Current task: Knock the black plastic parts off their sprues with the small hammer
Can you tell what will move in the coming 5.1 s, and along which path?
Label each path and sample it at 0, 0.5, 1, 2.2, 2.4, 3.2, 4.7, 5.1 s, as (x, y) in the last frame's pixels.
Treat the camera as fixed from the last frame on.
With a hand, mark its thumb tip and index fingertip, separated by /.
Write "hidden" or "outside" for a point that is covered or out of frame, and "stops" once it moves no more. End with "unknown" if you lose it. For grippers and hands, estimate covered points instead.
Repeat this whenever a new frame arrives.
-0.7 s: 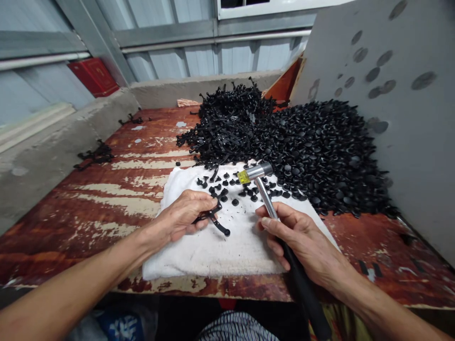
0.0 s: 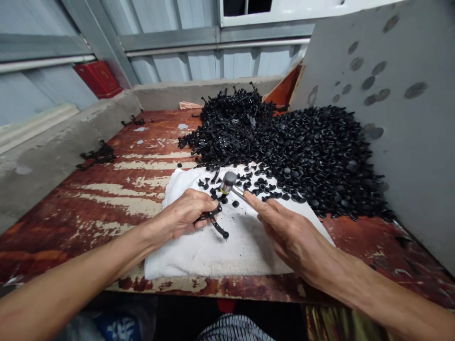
small hammer with yellow tip and black grip: (263, 210) (261, 210) (291, 221) (290, 220) (289, 220) hidden (289, 220) (288, 221)
black branched plastic sprue: (210, 217) (210, 217) (216, 195) (216, 194) (216, 194) (216, 194) (215, 189) (184, 203)
left hand: (221, 204)/(217, 213) (224, 205)/(216, 215) (226, 194)/(217, 191) (224, 194)/(216, 193) (225, 193)/(217, 192) (225, 193)/(217, 190) (215, 199)/(211, 206) (207, 185)/(196, 192)
right hand: (271, 223)/(242, 191) (268, 222)/(242, 191) (282, 209)/(275, 186) (284, 211)/(273, 187) (282, 214)/(271, 189) unknown

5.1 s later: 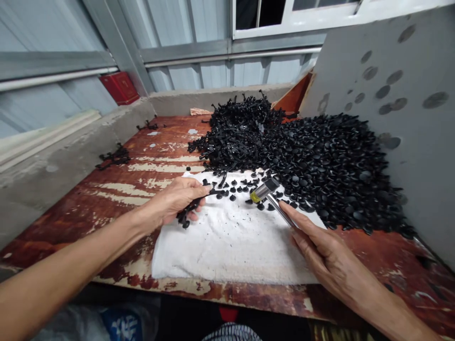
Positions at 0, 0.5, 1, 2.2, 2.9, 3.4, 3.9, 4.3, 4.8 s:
small hammer with yellow tip and black grip: (295, 230) (294, 226) (293, 226) (276, 223) (255, 206) (252, 209) (284, 213) (287, 216) (290, 212)
black branched plastic sprue: (192, 206) (194, 205) (195, 204) (196, 204) (197, 205) (198, 205) (136, 153) stops
left hand: (215, 189)/(204, 196) (208, 193)/(202, 191) (207, 193)/(198, 190) (208, 192)/(200, 190) (208, 193)/(202, 190) (207, 192)/(199, 189) (216, 148)/(205, 151) (213, 146)/(203, 143) (202, 152)/(198, 148)
right hand: (295, 230)/(276, 202) (293, 231)/(276, 202) (293, 230)/(277, 202) (281, 226)/(259, 201) (259, 209)/(234, 183) (256, 211)/(233, 189) (277, 200)/(269, 186) (280, 199)/(271, 186) (278, 198)/(274, 197)

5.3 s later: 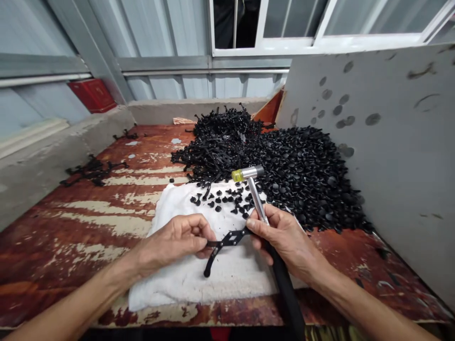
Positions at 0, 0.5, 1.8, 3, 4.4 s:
small hammer with yellow tip and black grip: (266, 227) (243, 234) (244, 228) (244, 229) (227, 200)
black branched plastic sprue: (225, 242) (214, 255) (175, 212) (176, 211) (182, 211)
left hand: (215, 238)/(212, 238) (222, 244)/(215, 254) (183, 206)/(179, 210) (183, 204)/(178, 208) (185, 210)/(182, 217)
right hand: (241, 219)/(252, 224) (223, 228)/(227, 230) (236, 228)/(226, 211) (237, 228)/(227, 214) (211, 199)/(205, 194)

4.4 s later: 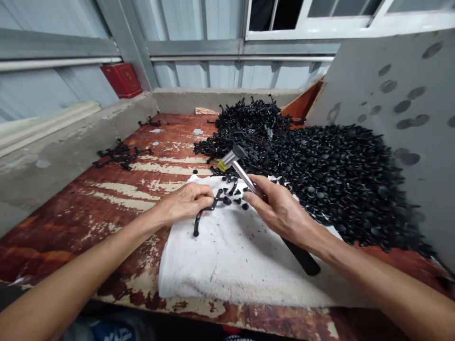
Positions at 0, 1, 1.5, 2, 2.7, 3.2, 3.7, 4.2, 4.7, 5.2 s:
small hammer with yellow tip and black grip: (262, 199) (273, 229) (278, 237) (279, 236) (264, 217) (273, 213) (285, 221) (283, 227) (280, 229) (281, 230)
black branched plastic sprue: (210, 205) (212, 200) (216, 200) (216, 200) (217, 199) (216, 200) (217, 185) (213, 198) (220, 206) (217, 226)
left hand: (213, 203)/(209, 210) (216, 196)/(210, 197) (218, 196)/(214, 198) (218, 197)/(214, 196) (218, 196)/(214, 194) (218, 196)/(213, 195) (227, 189)/(224, 185) (225, 197)/(215, 192) (232, 204)/(224, 201) (233, 216)/(221, 220)
right hand: (244, 196)/(236, 190) (259, 222)/(264, 226) (268, 229)/(267, 236) (267, 229)/(267, 236) (279, 229)/(248, 197) (277, 226)/(252, 191) (279, 218)/(265, 196) (276, 219)/(265, 204) (274, 224)/(262, 206) (274, 223)/(262, 206)

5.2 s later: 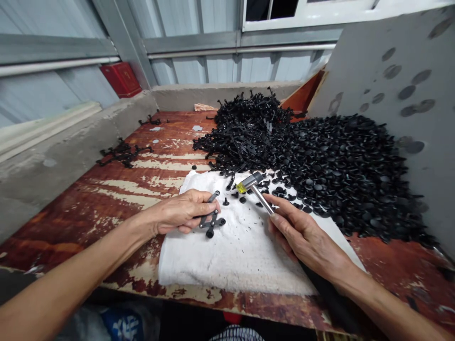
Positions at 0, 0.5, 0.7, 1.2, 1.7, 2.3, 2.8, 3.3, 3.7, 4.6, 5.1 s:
small hammer with yellow tip and black grip: (277, 222) (278, 221) (278, 221) (278, 220) (278, 220) (273, 223) (274, 224) (274, 224) (269, 217) (269, 214) (269, 222)
left hand: (228, 207)/(218, 212) (233, 202)/(218, 210) (234, 202)/(219, 209) (232, 202)/(217, 210) (224, 204)/(213, 214) (225, 205)/(213, 213) (226, 205)/(213, 216) (224, 207)/(210, 214) stops
right hand: (269, 215)/(259, 198) (270, 214)/(258, 199) (271, 214)/(259, 199) (270, 215)/(259, 198) (271, 216)/(258, 198) (271, 222)/(252, 197) (273, 223)/(256, 197) (272, 224)/(255, 199) (273, 222)/(248, 191) (274, 226)/(246, 191) (267, 220)/(244, 199)

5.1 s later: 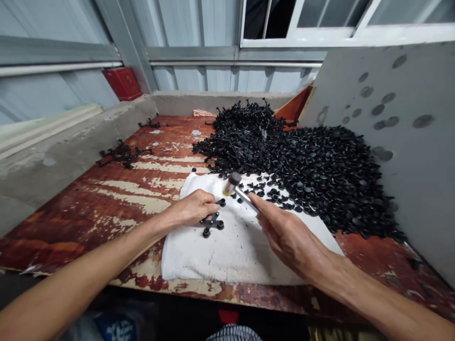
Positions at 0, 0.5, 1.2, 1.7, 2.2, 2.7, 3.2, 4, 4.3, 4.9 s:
small hammer with yellow tip and black grip: (264, 218) (275, 221) (286, 228) (289, 230) (288, 230) (288, 228) (287, 228) (286, 211) (301, 206) (285, 232)
black branched plastic sprue: (210, 220) (235, 209) (226, 206) (220, 225) (227, 210) (230, 205) (230, 207) (229, 206) (229, 207) (216, 196)
left hand: (222, 208)/(209, 215) (225, 201)/(215, 209) (239, 190)/(234, 203) (236, 192)/(228, 201) (234, 209)/(226, 213) (236, 198)/(231, 205) (236, 200)/(231, 207) (235, 200)/(227, 208) (235, 199)/(225, 208) (224, 194)/(214, 201)
right hand: (262, 217)/(242, 198) (253, 210)/(259, 214) (269, 219)/(270, 229) (275, 221)/(275, 231) (275, 223)/(274, 232) (276, 222)/(275, 231) (275, 222)/(276, 232) (287, 220)/(265, 188) (294, 212)/(281, 173) (281, 221)/(270, 209)

